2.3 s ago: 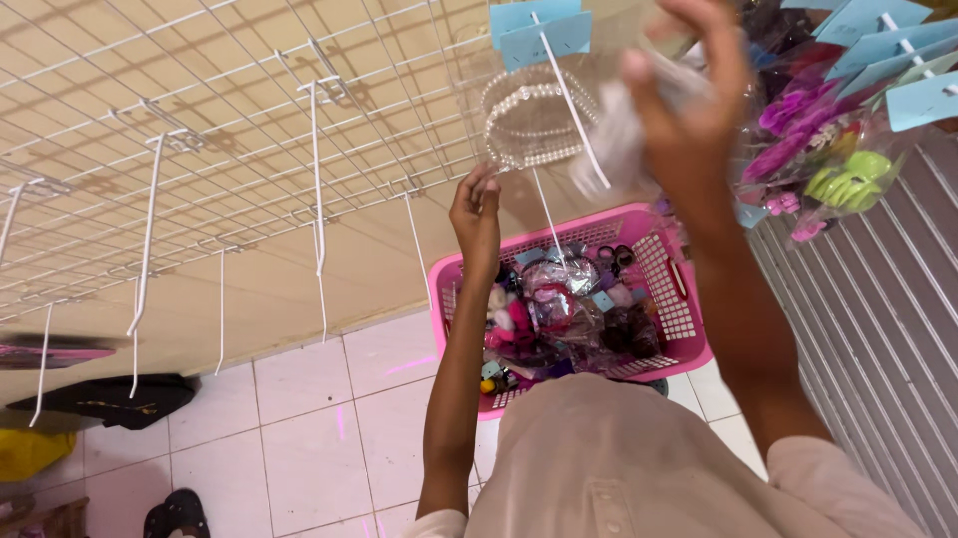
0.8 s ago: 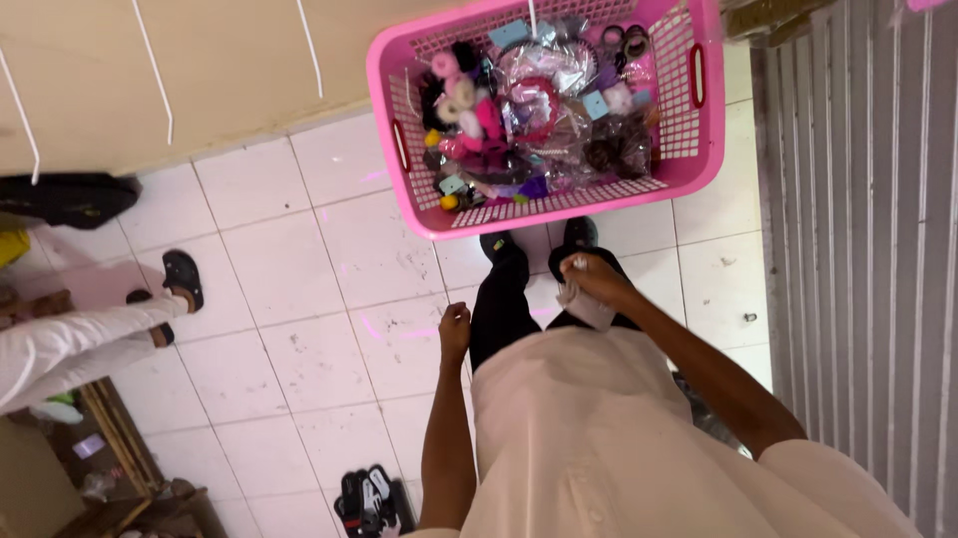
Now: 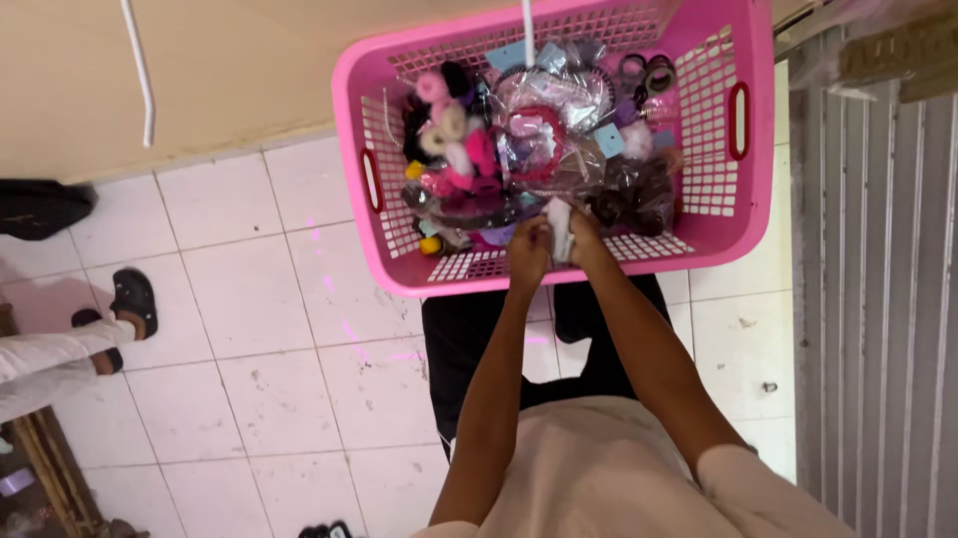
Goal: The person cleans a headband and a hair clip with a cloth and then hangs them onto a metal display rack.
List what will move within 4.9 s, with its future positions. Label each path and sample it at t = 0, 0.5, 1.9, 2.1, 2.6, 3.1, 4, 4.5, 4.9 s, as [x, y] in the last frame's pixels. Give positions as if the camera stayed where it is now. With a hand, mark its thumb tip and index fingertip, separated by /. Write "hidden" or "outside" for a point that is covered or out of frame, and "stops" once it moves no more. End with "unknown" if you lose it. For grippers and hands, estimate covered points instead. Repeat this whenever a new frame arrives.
white cloth: [560, 229] [571, 288] outside [836, 534] outside [863, 467] outside outside outside
bagged pearl headband with blue tag: [501, 212] [559, 221] [610, 373] [637, 377] [718, 517] [743, 458] outside outside outside
left hand: [543, 227]/[543, 219] [537, 211]/[560, 227] [506, 430]/[520, 350] [536, 457]/[556, 348] outside/[788, 447] [726, 452]/[730, 297] outside/[857, 515] outside/[846, 521] outside/[836, 503]
right hand: [547, 174]/[535, 179] [568, 236]/[567, 228] [919, 465]/[870, 403] [887, 439]/[851, 386] [892, 455]/[842, 422] [920, 489]/[870, 393] outside outside outside

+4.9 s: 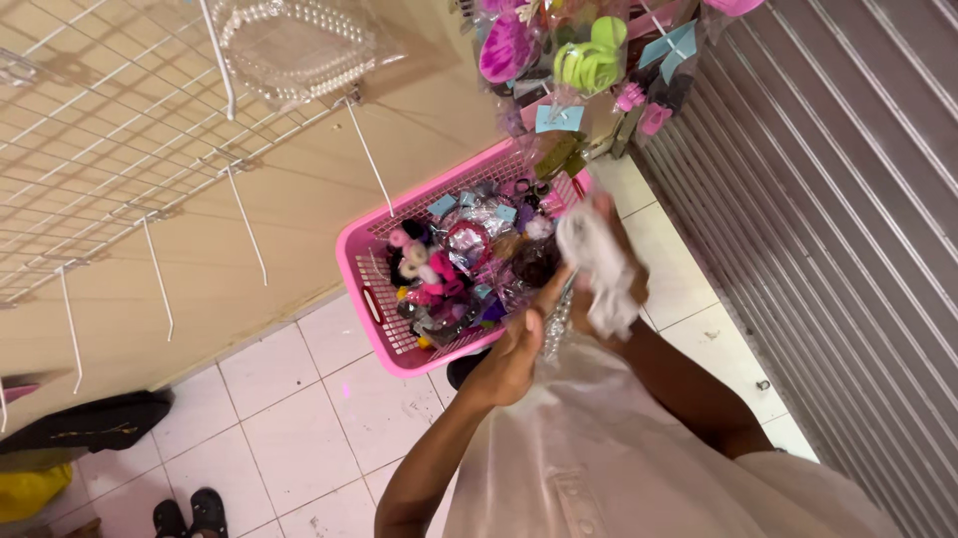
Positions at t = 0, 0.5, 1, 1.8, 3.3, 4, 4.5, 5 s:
white cloth: [599, 266] [559, 288] [574, 251] [580, 165] [575, 248] [601, 190] [576, 226] [545, 257]
bagged pearl headband with blue tag: [560, 311] [550, 288] [555, 267] [538, 213] [506, 255] [511, 262] [474, 260] [446, 276]
left hand: [523, 311]/[565, 286] [513, 281]/[558, 242] [524, 269]/[555, 213] [525, 194]/[526, 141] [396, 241]/[462, 184] [426, 299]/[469, 252] [389, 287]/[428, 266] [331, 297]/[389, 222]
right hand: [569, 261]/[577, 235] [547, 305]/[545, 282] [561, 247]/[561, 215] [574, 196]/[555, 164] [575, 255]/[575, 236] [573, 209]/[586, 180] [563, 234]/[584, 203] [555, 252]/[570, 216]

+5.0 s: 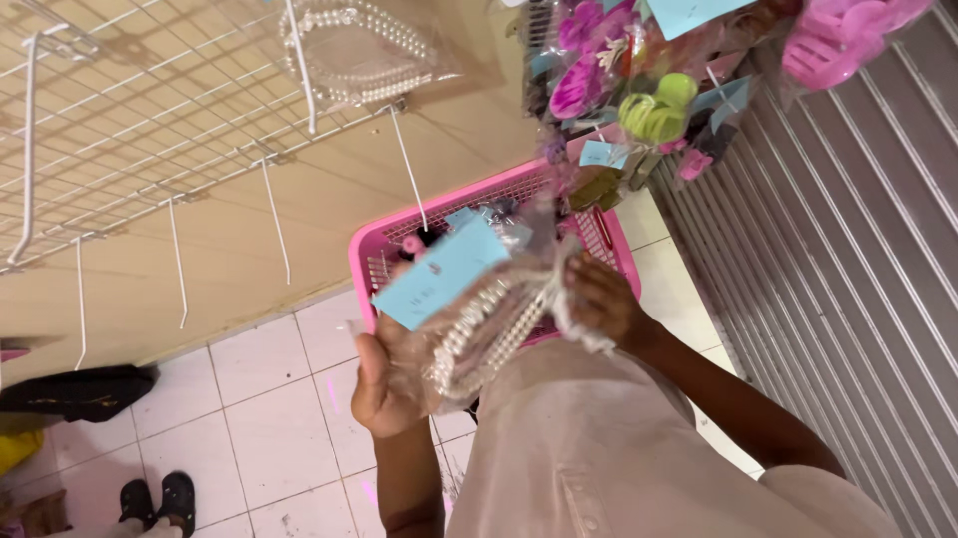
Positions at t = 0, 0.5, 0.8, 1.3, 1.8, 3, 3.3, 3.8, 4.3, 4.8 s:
white cloth: [572, 302] [542, 341] [525, 367] [544, 346] [624, 313] [586, 271] [572, 322] [586, 290] [605, 260] [595, 303]
bagged pearl headband with blue tag: [482, 321] [496, 296] [512, 280] [509, 293] [548, 286] [558, 318] [554, 324] [561, 316] [578, 327] [572, 342]
left hand: [364, 333]/[430, 261] [358, 317]/[394, 228] [376, 288]/[409, 207] [431, 312]/[481, 239] [531, 335]/[423, 251] [525, 327]/[568, 284] [517, 353]/[560, 290] [539, 324]/[569, 262] [555, 352]/[573, 268] [562, 338]/[591, 258]
right hand: [580, 297]/[602, 266] [556, 315]/[578, 273] [533, 366]/[542, 326] [545, 388]/[542, 366] [615, 314]/[600, 250] [580, 292]/[633, 237] [568, 335]/[605, 289] [560, 339]/[593, 270] [593, 323]/[618, 244] [599, 357]/[610, 272]

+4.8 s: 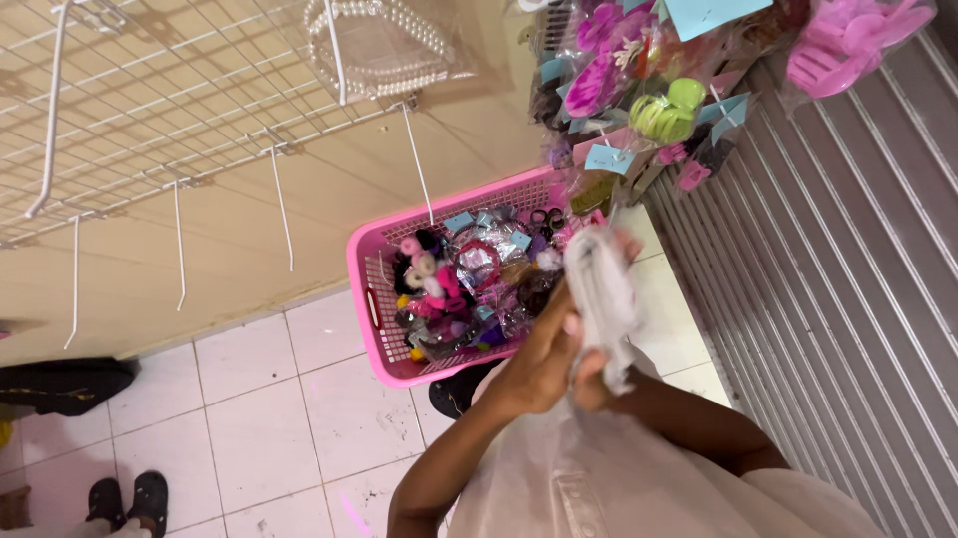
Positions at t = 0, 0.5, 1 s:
white cloth: [602, 299] [568, 325] [584, 286]
bagged pearl headband with blue tag: [581, 332] [578, 303] [582, 296]
left hand: [572, 325]/[602, 252] [555, 306]/[578, 274] [550, 329]/[605, 279]
right hand: [603, 352]/[618, 270] [576, 346]/[582, 298] [576, 319]/[572, 286]

